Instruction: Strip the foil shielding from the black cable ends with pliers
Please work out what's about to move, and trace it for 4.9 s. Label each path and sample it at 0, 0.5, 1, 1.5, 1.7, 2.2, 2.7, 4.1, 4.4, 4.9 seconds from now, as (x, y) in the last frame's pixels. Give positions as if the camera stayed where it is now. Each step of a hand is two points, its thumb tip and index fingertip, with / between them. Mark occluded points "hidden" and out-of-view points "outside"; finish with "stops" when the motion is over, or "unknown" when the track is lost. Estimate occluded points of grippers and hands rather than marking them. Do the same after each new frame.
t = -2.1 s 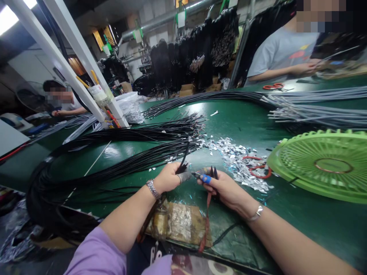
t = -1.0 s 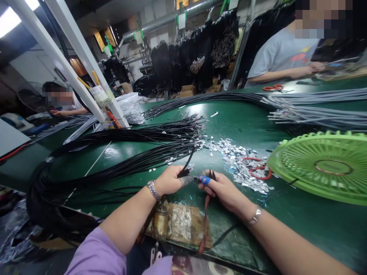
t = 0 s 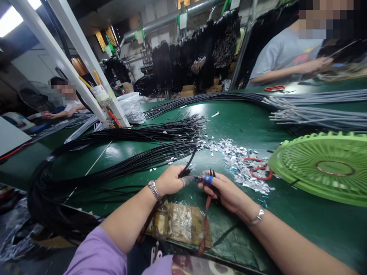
handful of black cables: (183, 173) (186, 176) (190, 180) (189, 176) (186, 172) (186, 172) (187, 175) (184, 176) (187, 182) (185, 177)
small pliers with red strap: (213, 178) (221, 175) (215, 180) (213, 178) (222, 177) (216, 180) (212, 180) (209, 185) (212, 188) (214, 181)
left hand: (197, 178)/(191, 179) (193, 181)/(188, 183) (191, 185)/(187, 187) (195, 183)/(188, 185) (195, 179)/(188, 183) (199, 178)/(187, 182) (193, 179)/(188, 181) (199, 190)/(187, 189) (200, 198)/(191, 193) (200, 192)/(192, 189)
right hand: (199, 176)/(200, 181) (202, 174)/(202, 170) (197, 182)/(198, 178) (199, 178)/(202, 179) (205, 176)/(206, 175) (208, 179)/(200, 172) (204, 180)/(199, 175) (200, 186)/(202, 192) (200, 194)/(203, 194) (200, 176)/(204, 187)

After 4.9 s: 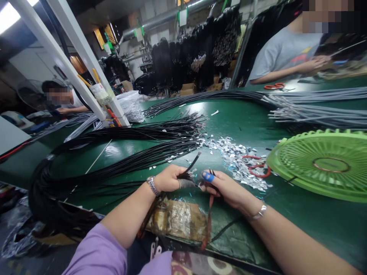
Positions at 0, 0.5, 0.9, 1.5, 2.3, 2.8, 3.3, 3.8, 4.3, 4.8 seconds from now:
handful of black cables: (184, 175) (180, 173) (93, 221) outside (135, 267) (138, 268) outside outside outside (112, 268)
small pliers with red strap: (212, 178) (211, 173) (209, 185) hidden hidden hidden outside outside outside (162, 264)
left hand: (198, 189)/(191, 186) (199, 186)/(188, 183) (122, 243)/(130, 224) outside outside outside outside outside outside (132, 268)/(139, 269)
right hand: (198, 174)/(203, 184) (198, 169)/(202, 176) (194, 185)/(197, 188) (166, 267)/outside (156, 242)/(157, 257) (158, 238)/(158, 257) outside outside outside (166, 272)/outside

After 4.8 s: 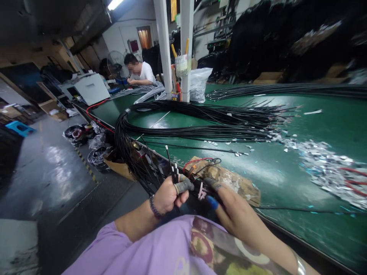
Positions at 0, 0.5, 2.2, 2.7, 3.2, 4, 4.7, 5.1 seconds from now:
handful of black cables: (175, 178) (177, 182) (132, 174) (130, 171) (171, 122) (249, 141) (248, 146) (242, 145)
small pliers with red strap: (208, 196) (204, 190) hidden hidden hidden (306, 157) (285, 160) (272, 158)
left hand: (193, 181)/(190, 189) (195, 186)/(189, 194) (150, 175)/(154, 180) (149, 173)/(153, 176) (188, 110)/(191, 129) (269, 143)/(250, 152) (269, 155)/(252, 157) (249, 150)/(247, 150)

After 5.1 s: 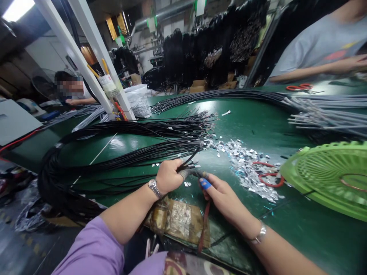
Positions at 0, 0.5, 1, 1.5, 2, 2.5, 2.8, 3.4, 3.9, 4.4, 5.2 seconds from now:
handful of black cables: (182, 167) (185, 169) (185, 169) (181, 166) (185, 170) (189, 181) (189, 182) (181, 164) (188, 172) stops
small pliers with red strap: (205, 179) (205, 178) (205, 177) (205, 178) (216, 177) (213, 182) (211, 182) (216, 177) (219, 179) (221, 170) (216, 177)
left hand: (189, 171)/(188, 171) (188, 172)/(185, 175) (191, 172)/(185, 177) (199, 171)/(186, 175) (200, 181)/(190, 181) (196, 192)/(188, 192) (196, 196)/(188, 194) (198, 170)/(188, 171) (192, 178)/(186, 180) (198, 179)/(191, 180) (195, 179)/(189, 181)
right hand: (198, 177)/(195, 181) (198, 176)/(199, 186) (197, 175)/(201, 187) (198, 177)/(204, 191) (201, 176)/(199, 172) (203, 186)/(202, 185) (200, 189)/(203, 185) (201, 176)/(201, 172) (203, 175)/(205, 167) (207, 175)/(209, 172) (197, 177)/(202, 179)

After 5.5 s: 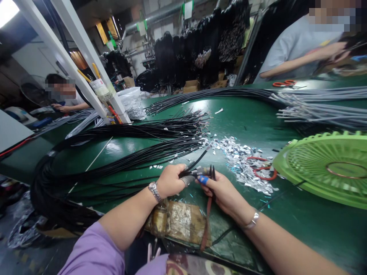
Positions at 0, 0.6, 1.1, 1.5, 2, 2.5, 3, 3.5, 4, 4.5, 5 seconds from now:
handful of black cables: (184, 173) (186, 175) (176, 161) (180, 163) (180, 164) (181, 164) (181, 164) (184, 168) (189, 184) (187, 178) (184, 180)
small pliers with red strap: (212, 175) (211, 174) (205, 172) (202, 174) (202, 174) (201, 174) (201, 172) (206, 171) (208, 185) (211, 175) (210, 173)
left hand: (192, 178)/(186, 181) (194, 180)/(188, 182) (190, 162)/(182, 168) (194, 170)/(187, 172) (194, 169)/(187, 172) (193, 170)/(188, 173) (195, 169)/(187, 172) (197, 175)/(190, 175) (198, 196)/(191, 194) (193, 185)/(191, 187) (194, 193)/(188, 190)
right hand: (195, 177)/(199, 176) (200, 179)/(201, 179) (200, 174)/(198, 171) (199, 175)/(198, 179) (199, 175)/(198, 179) (197, 175)/(197, 179) (196, 172)/(197, 178) (193, 171)/(193, 171) (198, 193)/(201, 189) (201, 177)/(204, 180) (200, 173)/(200, 182)

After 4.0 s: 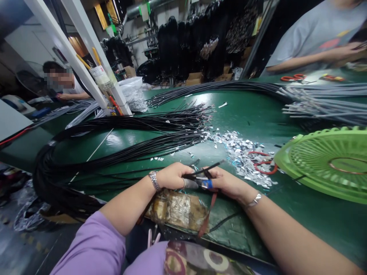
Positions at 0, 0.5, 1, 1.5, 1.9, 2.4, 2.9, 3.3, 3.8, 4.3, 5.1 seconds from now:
handful of black cables: (190, 176) (187, 170) (184, 172) (180, 170) (181, 172) (183, 170) (185, 164) (190, 169) (185, 161) stops
small pliers with red strap: (209, 177) (212, 167) (211, 166) (207, 191) (201, 188) (201, 185) (211, 167) (207, 174) (210, 162) (201, 167) (200, 167)
left hand: (198, 188)/(191, 185) (193, 177)/(191, 178) (194, 184)/(188, 181) (189, 187)/(187, 181) (191, 190)/(187, 183) (193, 186)/(187, 179) (191, 170)/(188, 170) (189, 173)/(188, 175) (192, 165)/(188, 170) (187, 165)/(185, 167) (192, 164)/(189, 165)
right hand: (199, 184)/(201, 181) (202, 169)/(204, 172) (201, 165)/(200, 174) (202, 184)/(203, 196) (197, 189)/(202, 196) (198, 183)/(207, 192) (199, 166)/(199, 162) (202, 174)/(203, 176) (203, 159)/(199, 169) (196, 167)/(190, 170) (194, 167)/(195, 176)

